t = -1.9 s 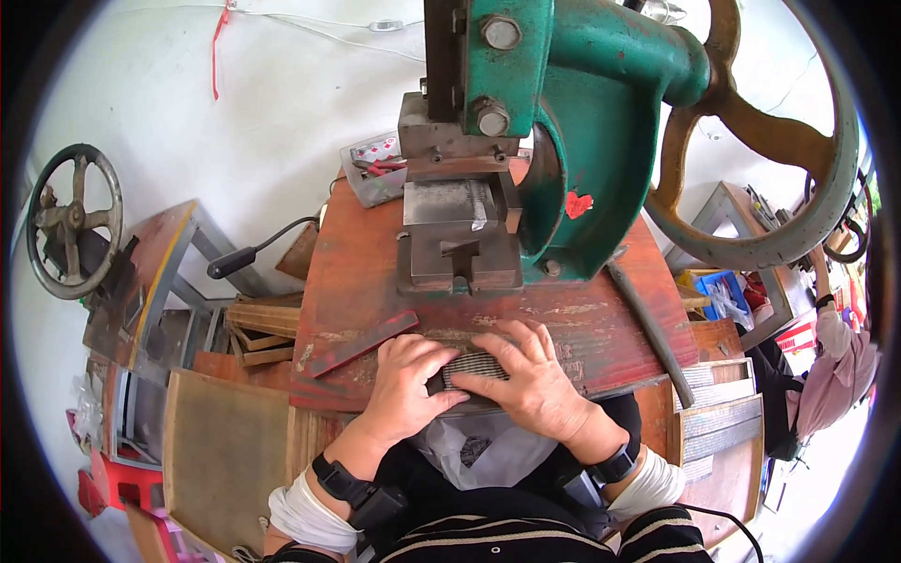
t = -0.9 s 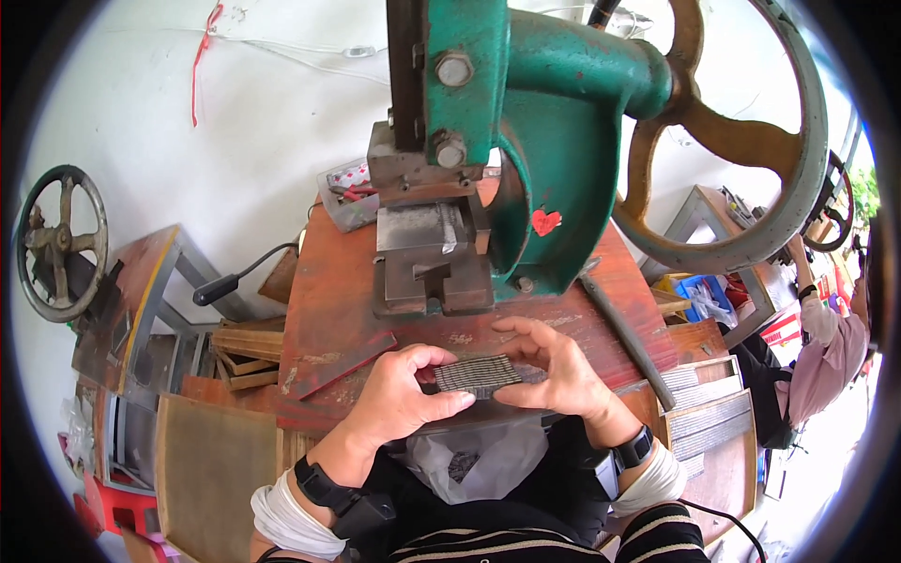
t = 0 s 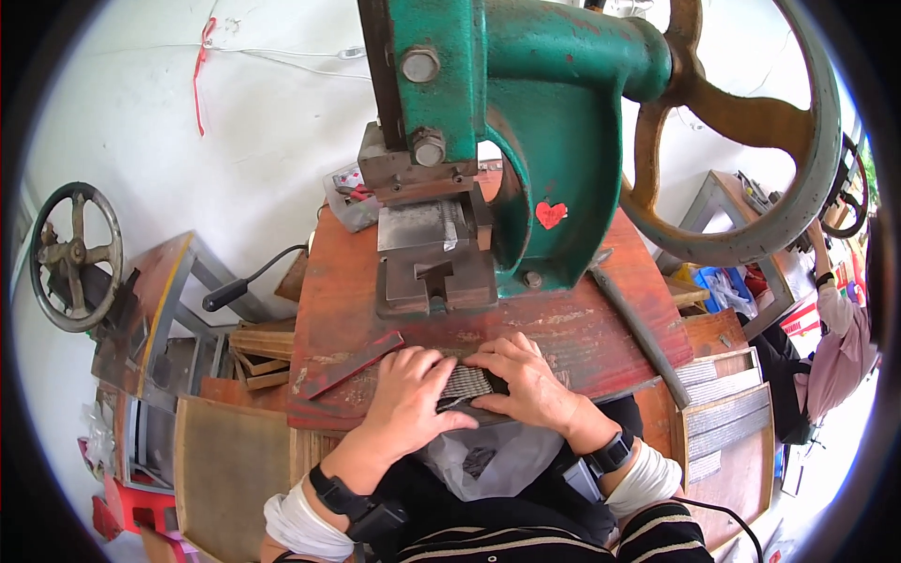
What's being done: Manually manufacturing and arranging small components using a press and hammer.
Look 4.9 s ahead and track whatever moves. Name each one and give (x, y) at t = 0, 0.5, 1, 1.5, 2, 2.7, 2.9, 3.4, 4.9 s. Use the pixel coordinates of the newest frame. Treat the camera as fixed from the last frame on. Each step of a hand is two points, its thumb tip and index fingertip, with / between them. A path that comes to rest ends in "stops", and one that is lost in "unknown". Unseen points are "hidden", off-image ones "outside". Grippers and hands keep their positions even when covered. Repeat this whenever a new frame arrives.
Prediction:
stack of metal watch band pieces: (467, 383) (445, 367) (440, 466) (474, 475) (482, 483) (488, 487) (486, 485) (482, 486) (491, 500)
left hand: (469, 421)/(455, 361) (456, 372)/(442, 364) (429, 447)/(452, 451) (451, 433)/(490, 472) (460, 443)/(501, 460) (471, 461)/(509, 465) (470, 462)/(505, 471) (477, 467)/(501, 480) (467, 458)/(516, 483)
right hand: (482, 405)/(471, 358) (595, 410)/(605, 402) (593, 431)/(601, 424) (574, 447)/(577, 439) (474, 478)/(462, 435) (492, 470)/(478, 440) (495, 459)/(485, 441) (494, 465)/(479, 445) (491, 466)/(476, 457)

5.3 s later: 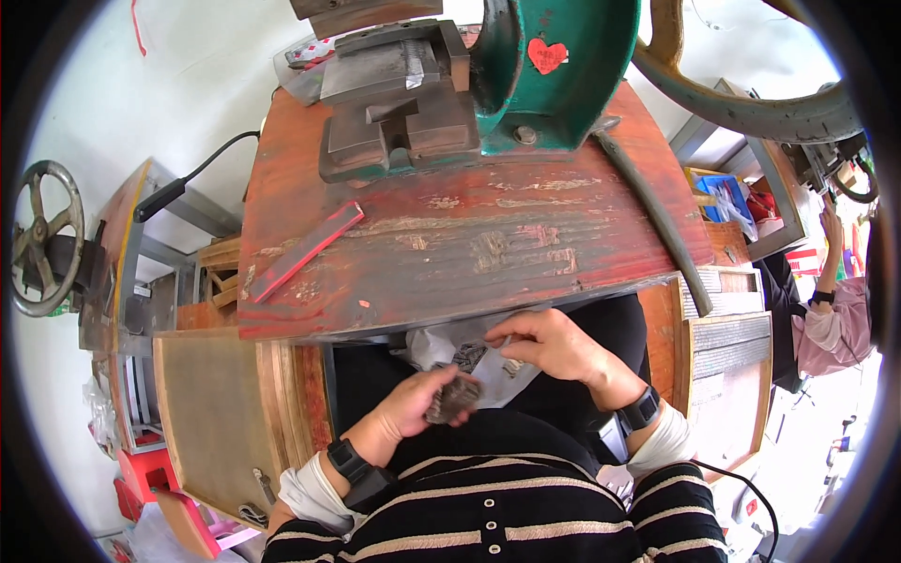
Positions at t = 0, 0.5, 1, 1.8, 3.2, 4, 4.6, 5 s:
stack of metal watch band pieces: (453, 398) (466, 357) hidden hidden hidden hidden hidden hidden
white plastic bag: (479, 363) (492, 371) (478, 388) (468, 370) (466, 349) stops
left hand: (447, 360)/(476, 382) (460, 375)/(445, 365) (421, 373)/(422, 354) (436, 382)/(430, 361) outside (281, 486)/(271, 482) (272, 520)/(263, 501) (271, 518)/(261, 504)
right hand: (503, 354)/(489, 336) (538, 343)/(528, 330) (535, 345)/(524, 334) (516, 355)/(506, 341) (438, 391)/(428, 385) (440, 386)/(431, 380) (423, 412)/(416, 401) (420, 419)/(413, 408)

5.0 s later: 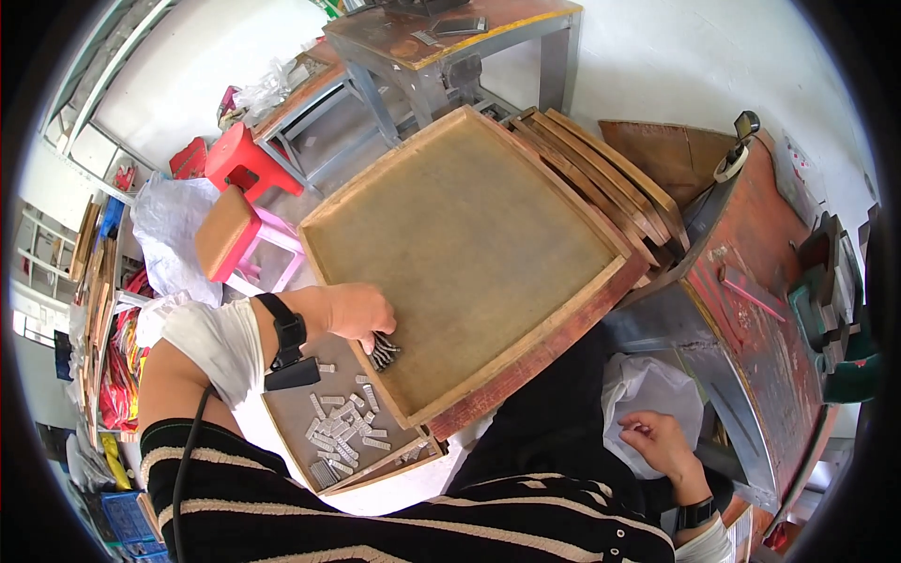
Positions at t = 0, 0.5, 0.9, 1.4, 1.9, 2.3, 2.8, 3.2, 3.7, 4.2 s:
bunch of metal watch band pieces: (381, 350) (387, 342) (400, 282) (780, 382) (776, 374) (768, 371) (766, 370) (773, 374) (776, 375) (781, 383)
left hand: (369, 353)/(374, 332) (375, 346)/(385, 331) (401, 299)/(402, 287) (751, 385)/(763, 372) (750, 381)/(772, 359) (439, 313)/(439, 301) (354, 358)/(352, 347) (386, 299)/(383, 290) (769, 340)/(771, 330) (758, 378)/(769, 359)
right hand: (622, 437)/(623, 424) (617, 440)/(617, 426) (620, 437)/(620, 420) (753, 409)/(793, 381) (756, 389)/(788, 350) (767, 393)/(779, 364) (753, 389)/(777, 354) (755, 390)/(776, 358) (751, 387)/(785, 349) (753, 388)/(789, 348)

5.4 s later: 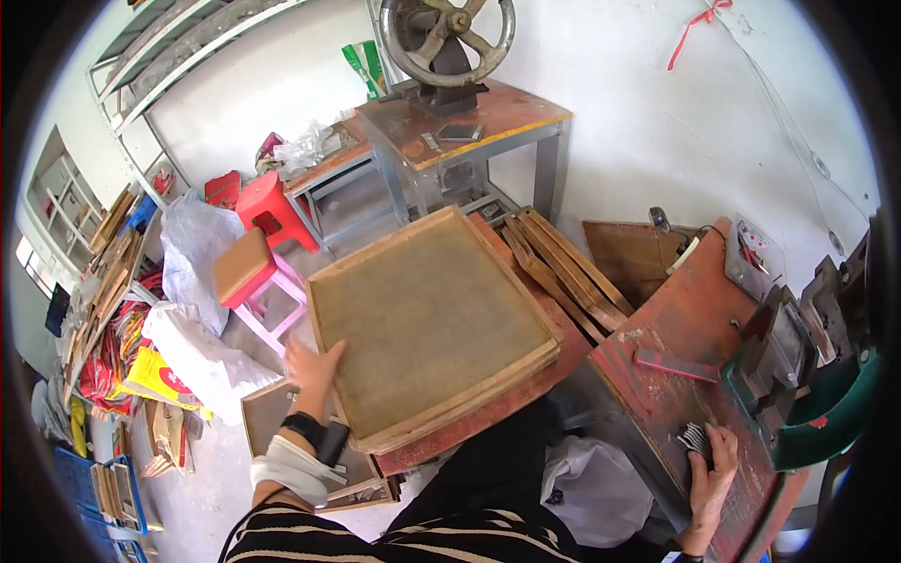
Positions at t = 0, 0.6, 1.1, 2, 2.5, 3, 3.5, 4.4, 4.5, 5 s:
empty wooden tray: (427, 321) (412, 302) (528, 226) (567, 228) stops
loose overlapping metal watch band pieces: hidden hidden hidden (387, 341) (387, 341) (387, 341) (385, 320) (383, 315) (380, 335) (390, 347)
left hand: (350, 341)/(324, 332) (314, 319)/(315, 290) (517, 201)/(509, 198) (370, 321)/(372, 307) (370, 320)/(377, 306) (377, 326)/(381, 311) (381, 328)/(381, 312) (379, 318)/(380, 311) (378, 339)/(381, 333) (369, 307)/(372, 292)
right hand: (695, 463)/(711, 431) (688, 455)/(703, 430) (687, 457)/(702, 432) (710, 466)/(720, 438) (715, 461)/(732, 425) (463, 385)/(459, 379) (394, 335)/(396, 323) (393, 318)/(398, 315) (386, 343)/(391, 338) (396, 369)/(410, 354)

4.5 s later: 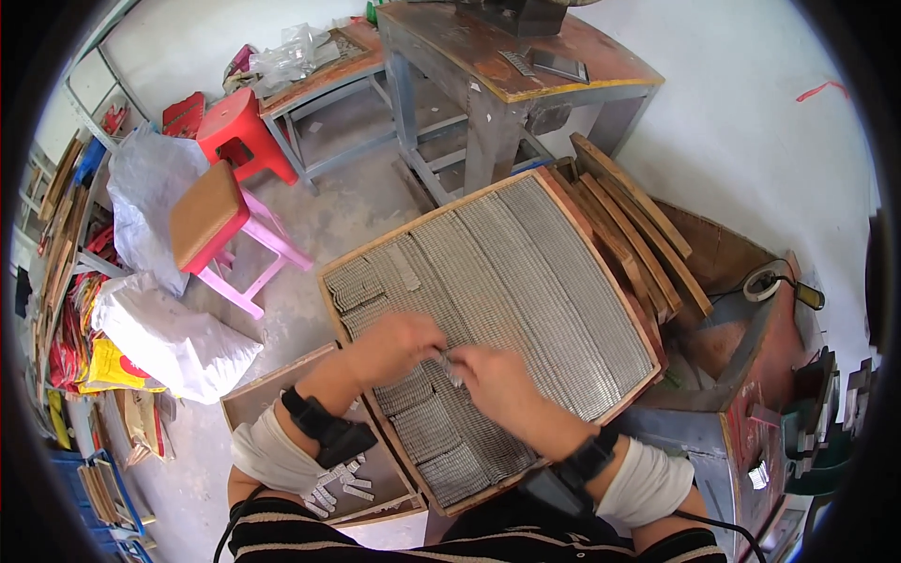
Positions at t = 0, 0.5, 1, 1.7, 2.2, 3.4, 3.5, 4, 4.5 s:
loose overlapping metal watch band pieces: (448, 360) (459, 373) (464, 378) (472, 390) (465, 387) hidden hidden hidden hidden
left hand: (434, 356)/(438, 346) (407, 298)/(415, 277) (401, 286)/(408, 262) (456, 390)/(465, 375) (446, 396)/(455, 376) (733, 480)/(766, 459) stops
right hand: (452, 367)/(457, 356) (461, 397)/(481, 376) (467, 399)/(473, 377) (510, 408)/(515, 391) (543, 423)/(545, 408) (734, 493)/(770, 453) (735, 490)/(770, 453) (715, 497)/(762, 468) (703, 499)/(752, 468)

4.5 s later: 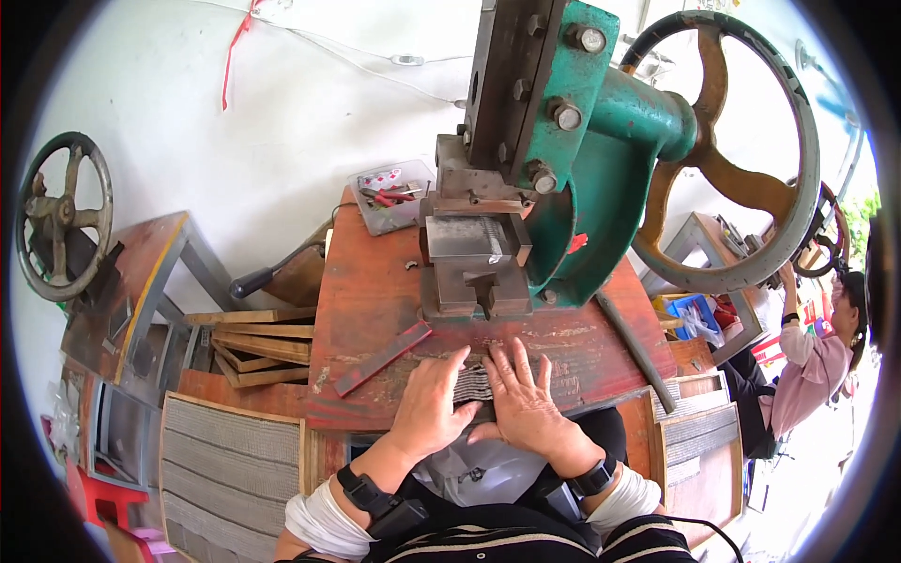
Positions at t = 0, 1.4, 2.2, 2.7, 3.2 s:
bunch of metal watch band pieces: (473, 383) (461, 383) (462, 389) (476, 310) (479, 223)
left hand: (472, 405)/(466, 349) (457, 413)/(446, 381) (462, 413)/(449, 369) (467, 331)/(446, 286) (440, 245)/(415, 219)
right hand: (470, 437)/(489, 359) (479, 378)/(470, 367) (477, 404)/(469, 364) (492, 336)/(498, 283) (502, 239)/(509, 232)

